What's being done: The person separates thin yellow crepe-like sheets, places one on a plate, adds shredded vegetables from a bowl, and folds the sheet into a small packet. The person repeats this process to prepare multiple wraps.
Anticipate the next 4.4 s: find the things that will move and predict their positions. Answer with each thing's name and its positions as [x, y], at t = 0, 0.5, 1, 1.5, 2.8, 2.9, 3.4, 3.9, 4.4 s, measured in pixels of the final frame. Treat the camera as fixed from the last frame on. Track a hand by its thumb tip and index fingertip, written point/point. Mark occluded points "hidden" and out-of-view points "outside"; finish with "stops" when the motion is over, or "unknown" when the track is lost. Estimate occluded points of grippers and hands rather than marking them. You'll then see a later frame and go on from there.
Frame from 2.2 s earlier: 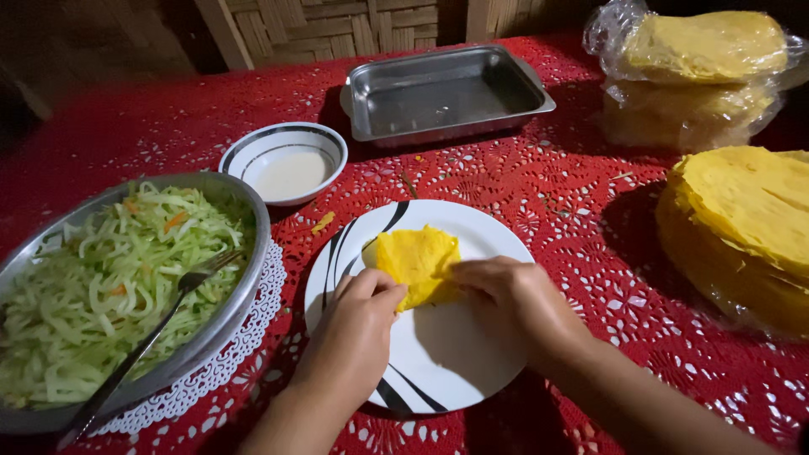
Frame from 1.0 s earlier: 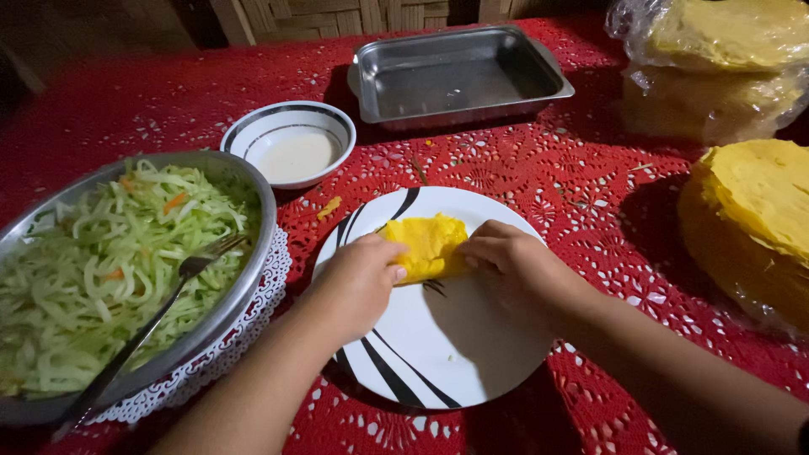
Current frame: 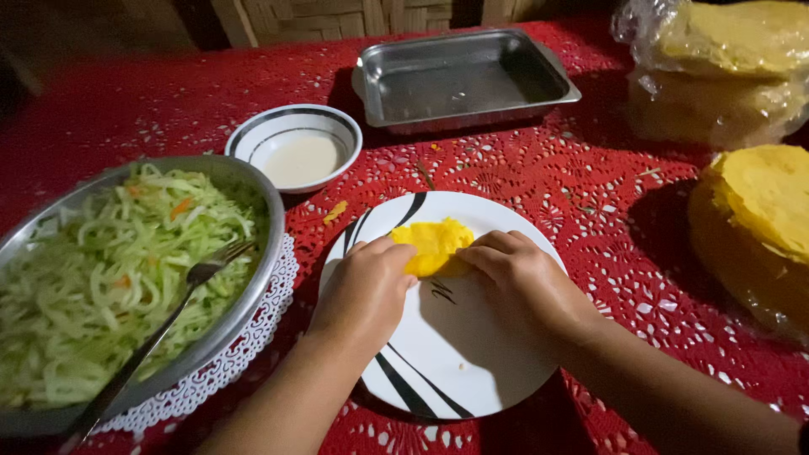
yellow crepe wrap: [432, 246] [437, 276] [438, 274] [438, 276] [442, 272] [443, 270] [439, 268] stops
left hand: [415, 277]/[413, 254] [416, 304]/[414, 289] [405, 284]/[408, 283] [399, 281]/[397, 276] [399, 295]/[393, 235] [400, 292]/[391, 239] [386, 257]/[390, 220] [344, 153]/[301, 119] [347, 152]/[321, 133]
right hand: [484, 286]/[461, 256] [493, 309]/[474, 283] [492, 286]/[483, 275] [485, 271]/[481, 269] [391, 362]/[416, 280] [392, 363]/[417, 281] [381, 366]/[410, 278] [384, 373]/[416, 280] [382, 373]/[414, 280]

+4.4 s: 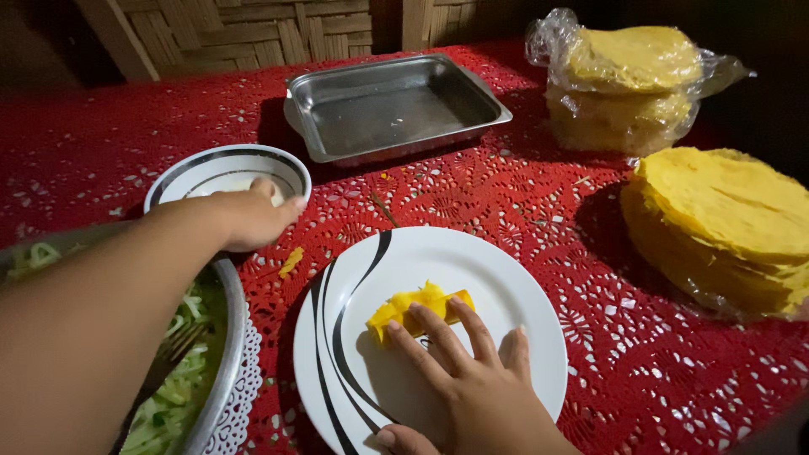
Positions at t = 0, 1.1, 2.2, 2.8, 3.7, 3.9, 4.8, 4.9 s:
yellow crepe wrap: [418, 312] [440, 333] [440, 331] [429, 328] [426, 326] [426, 327] [434, 326] [434, 328]
white plate with black stripes: [430, 348] [459, 364] [458, 363] [453, 357] [451, 352] [452, 358] stops
left hand: [300, 200]/[265, 181] [390, 335]/[422, 282] [436, 376]/[416, 284] [379, 318]/[363, 293] [296, 178]/[244, 173] [298, 193]/[289, 185] [347, 363]/[409, 330] [356, 343]/[417, 312]
right hand: [383, 442]/[399, 329] outside/[438, 364] outside/[439, 360] [468, 451]/[428, 355] [459, 443]/[432, 357] [461, 446]/[433, 359] [470, 441]/[431, 360] [466, 448]/[426, 362]

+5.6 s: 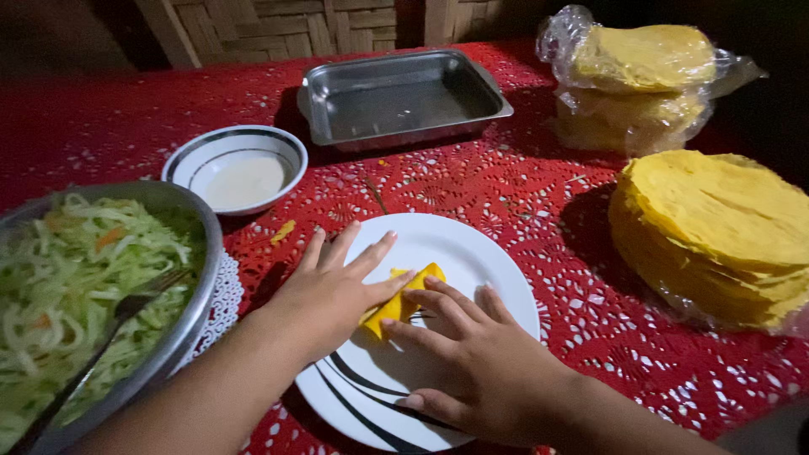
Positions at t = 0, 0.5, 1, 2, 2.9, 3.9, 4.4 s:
yellow crepe wrap: [401, 298] [395, 307] [400, 308] [390, 307] [389, 296] [388, 289] [389, 286]
left hand: [361, 307]/[418, 276] [343, 309]/[399, 294] [344, 308]/[335, 288] [381, 337]/[356, 307] [364, 306]/[362, 297] [367, 320]/[373, 289] [366, 307]/[379, 283]
right hand: [419, 403]/[395, 329] [394, 420]/[386, 330] [376, 417]/[378, 329] [444, 317]/[419, 294] [429, 286]/[416, 282] [423, 306]/[399, 276] [421, 303]/[398, 278]

